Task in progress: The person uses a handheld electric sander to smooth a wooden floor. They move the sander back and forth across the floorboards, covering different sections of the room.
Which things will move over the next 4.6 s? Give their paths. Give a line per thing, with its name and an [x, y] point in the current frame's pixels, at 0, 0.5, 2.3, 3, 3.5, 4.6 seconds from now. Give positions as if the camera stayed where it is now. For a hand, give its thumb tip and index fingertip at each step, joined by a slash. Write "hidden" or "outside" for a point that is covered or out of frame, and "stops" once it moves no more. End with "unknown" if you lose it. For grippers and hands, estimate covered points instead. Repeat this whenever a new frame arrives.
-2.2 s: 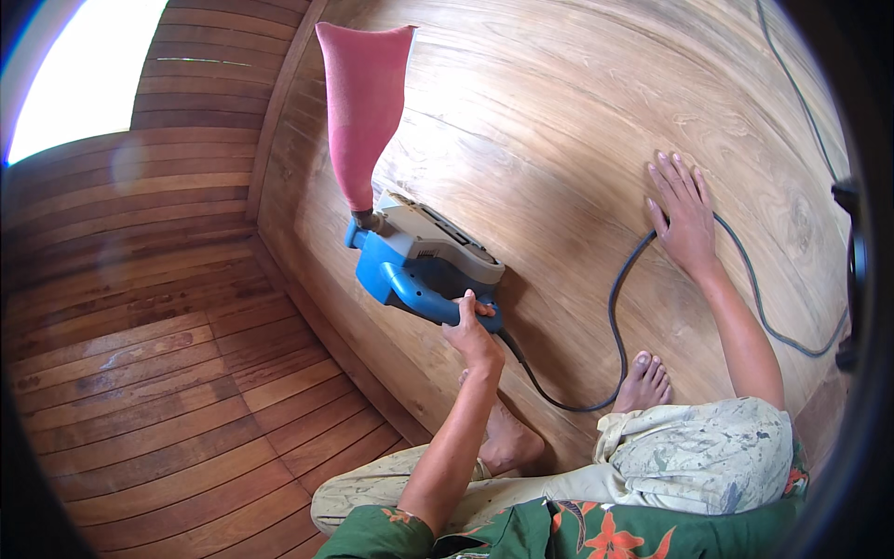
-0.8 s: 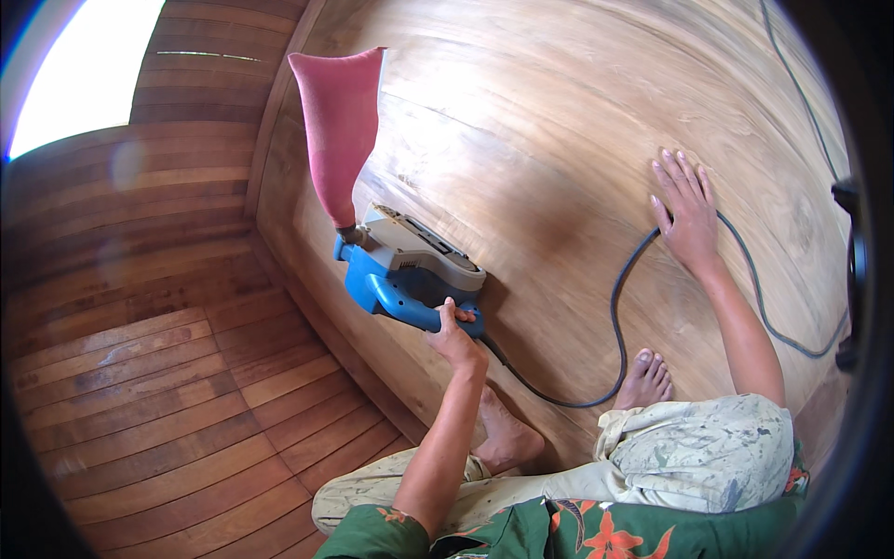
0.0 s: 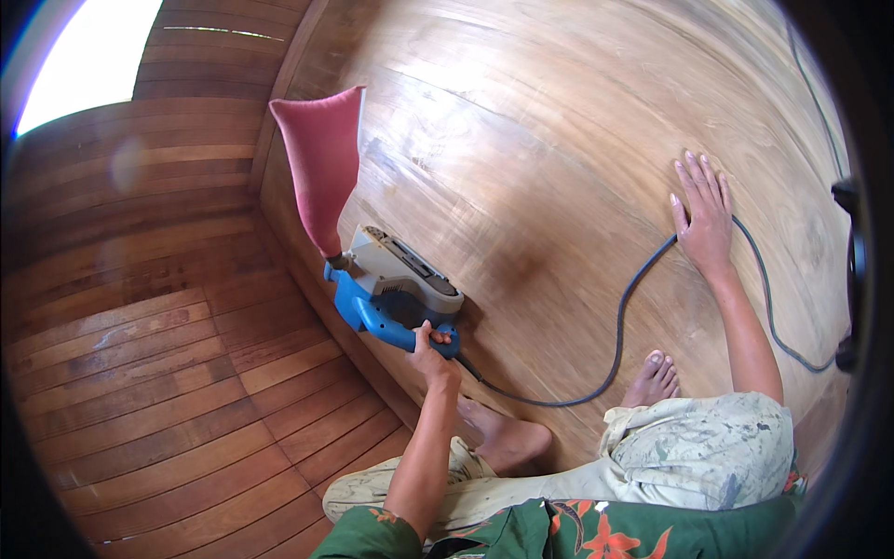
blue belt sander with pink dust bag: [390, 289] [384, 301] [369, 257] [361, 261] stops
left hand: [426, 321]/[427, 335] [419, 335]/[418, 345] [395, 280]/[395, 289] [398, 257]/[407, 262] stops
right hand: [681, 199]/[682, 161] [689, 195]/[688, 161] [694, 196]/[688, 160] [704, 188]/[700, 155] [708, 185]/[703, 154] [713, 190]/[706, 158]

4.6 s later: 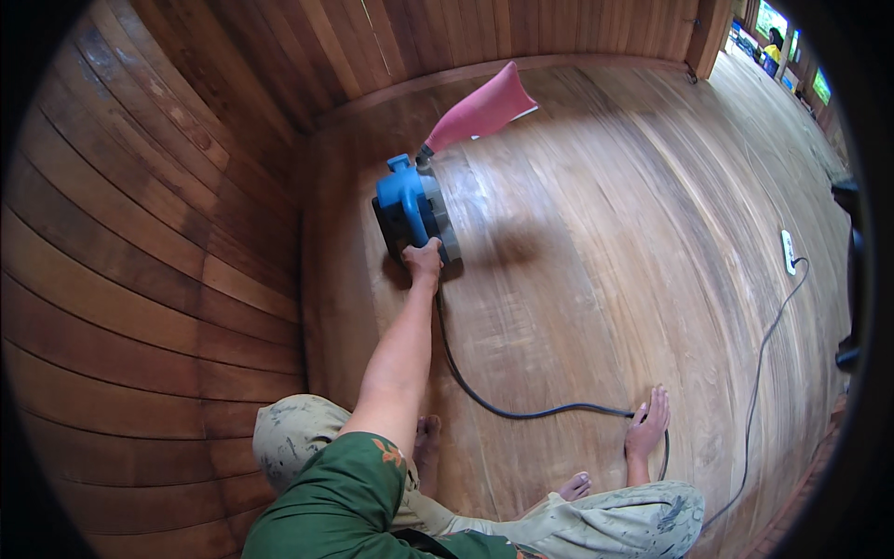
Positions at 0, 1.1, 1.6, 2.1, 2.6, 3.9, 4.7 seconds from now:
blue belt sander with pink dust bag: [412, 211] [408, 207] [406, 208] [406, 207] [410, 211] [402, 210] [398, 190]
left hand: [436, 240]/[435, 250] [428, 232]/[428, 242] [424, 232]/[423, 240] [421, 226]/[419, 232] [420, 226]/[418, 231] [410, 222]/[408, 226] [411, 215]/[407, 221]
right hand: [646, 407]/[657, 389] [653, 417]/[662, 398] [654, 418]/[663, 400] [655, 422]/[664, 403] [654, 425]/[666, 407] [633, 471]/[651, 422] [609, 454]/[635, 410]

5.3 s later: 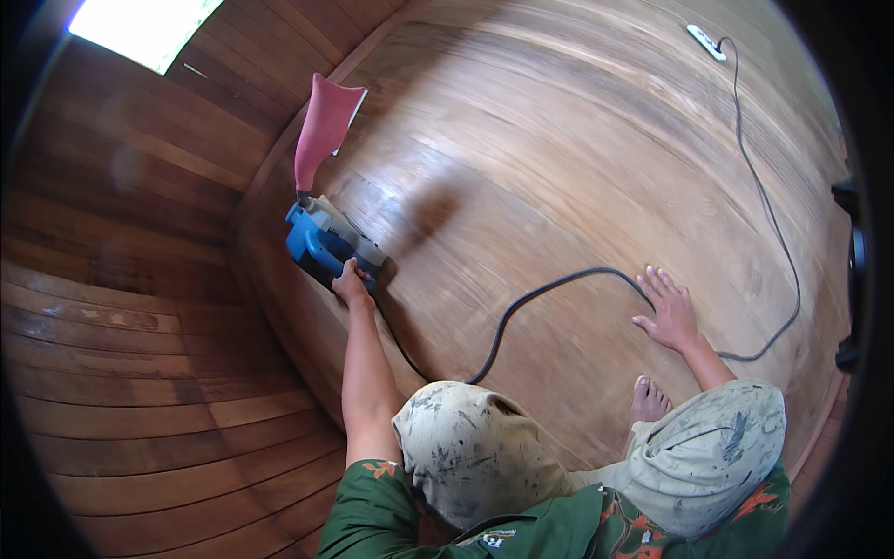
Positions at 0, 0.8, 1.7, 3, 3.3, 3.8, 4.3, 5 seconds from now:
blue belt sander with pink dust bag: [331, 243] [338, 252] [364, 257] [366, 240] [359, 242] [371, 228] [351, 245] [346, 255]
black power cord: [511, 309] [511, 309] [589, 342] [443, 443] stops
left hand: [351, 257]/[352, 265] [361, 271]/[361, 280] [382, 285]/[381, 291] [417, 265]/[411, 272] [423, 258]/[418, 264] [446, 259]/[431, 256] [436, 267]/[410, 253] [304, 288]/[314, 284]
right hand: [638, 324]/[642, 277] [635, 308]/[640, 277] [711, 318]/[711, 301] [786, 279]/[800, 268] [774, 257]/[783, 235] [618, 176]/[594, 143] [361, 277]/[406, 248] [377, 283]/[393, 283]

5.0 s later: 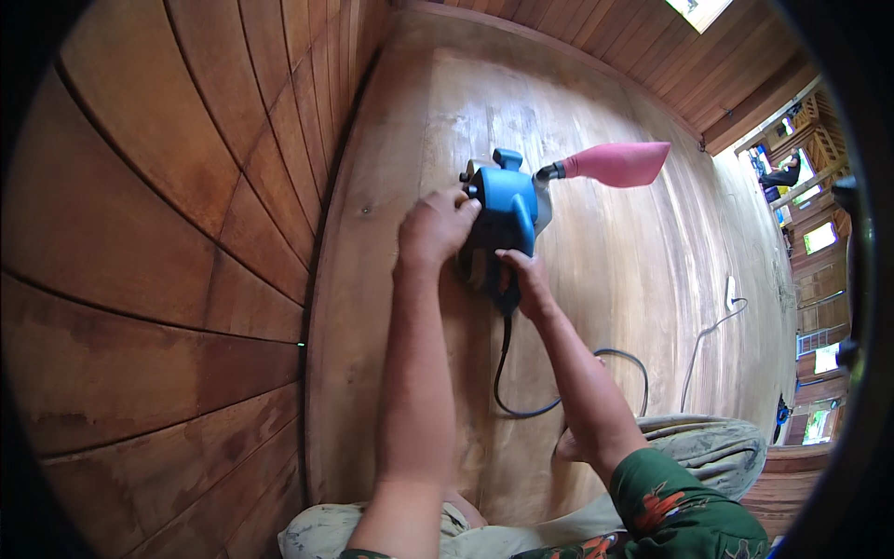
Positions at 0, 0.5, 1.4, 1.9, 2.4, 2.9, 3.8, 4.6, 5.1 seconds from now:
blue belt sander with pink dust bag: [501, 217] [506, 215] [500, 222] [498, 228] [508, 188] [507, 151] [515, 120] [520, 93] [517, 82]
left hand: [476, 205]/[465, 202] [381, 193]/[381, 187] [398, 150]/[396, 144] [409, 139]/[407, 135] [397, 151]/[395, 146] [396, 151]/[396, 146] [408, 170]/[401, 150] [415, 171]/[406, 145] [417, 173]/[407, 147]
right hand: [500, 252]/[506, 262] [500, 258]/[505, 268] [489, 272]/[495, 277] [485, 277]/[489, 282] [500, 239]/[504, 244] [499, 184]/[503, 192] [506, 139]/[512, 151] [514, 107]/[523, 114] [515, 94]/[523, 98]

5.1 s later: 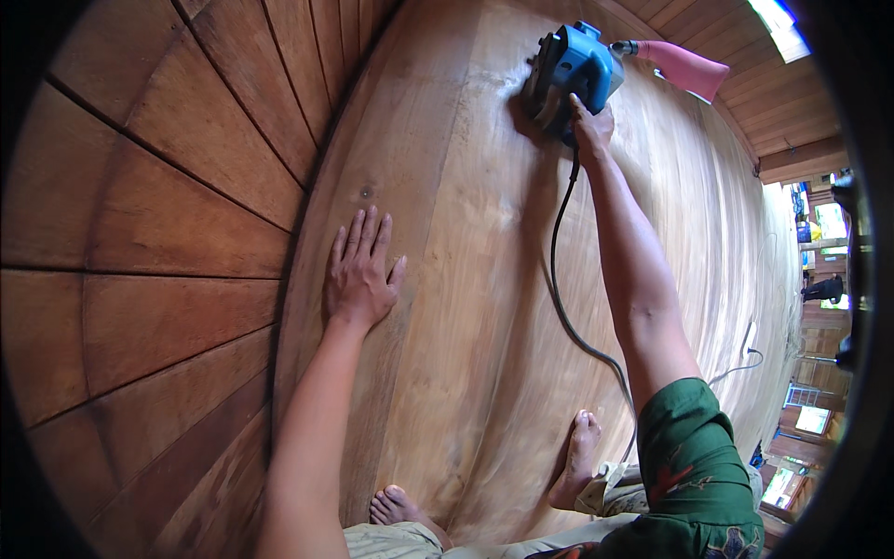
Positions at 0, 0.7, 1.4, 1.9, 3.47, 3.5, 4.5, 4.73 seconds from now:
blue belt sander with pink dust bag: [573, 77] [573, 56] [566, 42] [567, 43] [574, 147] [574, 150] [555, 257] [549, 250]
right hand: [568, 97]/[580, 103] [571, 70]/[580, 76] [560, 48]/[574, 54] [564, 56]/[579, 61] [564, 188]/[582, 187] [564, 194]/[581, 192] [531, 337]/[549, 330] [530, 327]/[531, 340]

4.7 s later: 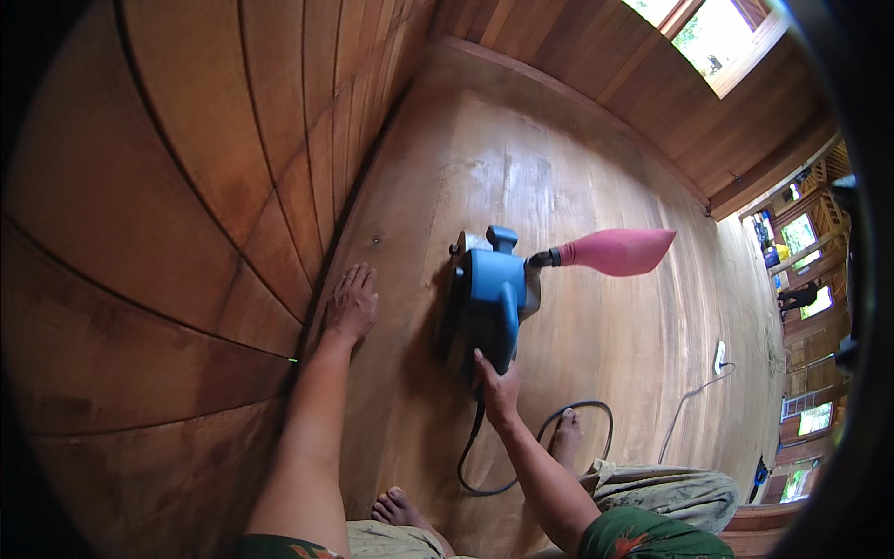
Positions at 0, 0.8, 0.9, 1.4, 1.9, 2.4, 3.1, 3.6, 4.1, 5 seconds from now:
blue belt sander with pink dust bag: [486, 293] [434, 207] [432, 207] [418, 217] [399, 219] [394, 216] [395, 191] [351, 184] [338, 170] [366, 133]
black power cord: [482, 493] [482, 493] [482, 493] [482, 493] [482, 493] [478, 455] [517, 425] [502, 419] [498, 437] [492, 446]
left hand: [372, 295]/[369, 271] [360, 296]/[359, 282] [362, 292]/[360, 280] [429, 280]/[399, 264] [404, 283]/[385, 277] [394, 284]/[384, 278] [380, 263]/[362, 249] [327, 256]/[301, 244] [333, 217]/[321, 209] [298, 267]/[297, 270]
right hand: [476, 350]/[480, 363] [423, 245]/[432, 250] [419, 247]/[429, 250] [399, 283]/[409, 275] [376, 323]/[390, 290] [370, 412]/[376, 398] [343, 408]/[342, 416] [318, 397]/[316, 400] [305, 364]/[300, 366] [336, 268]/[332, 283]

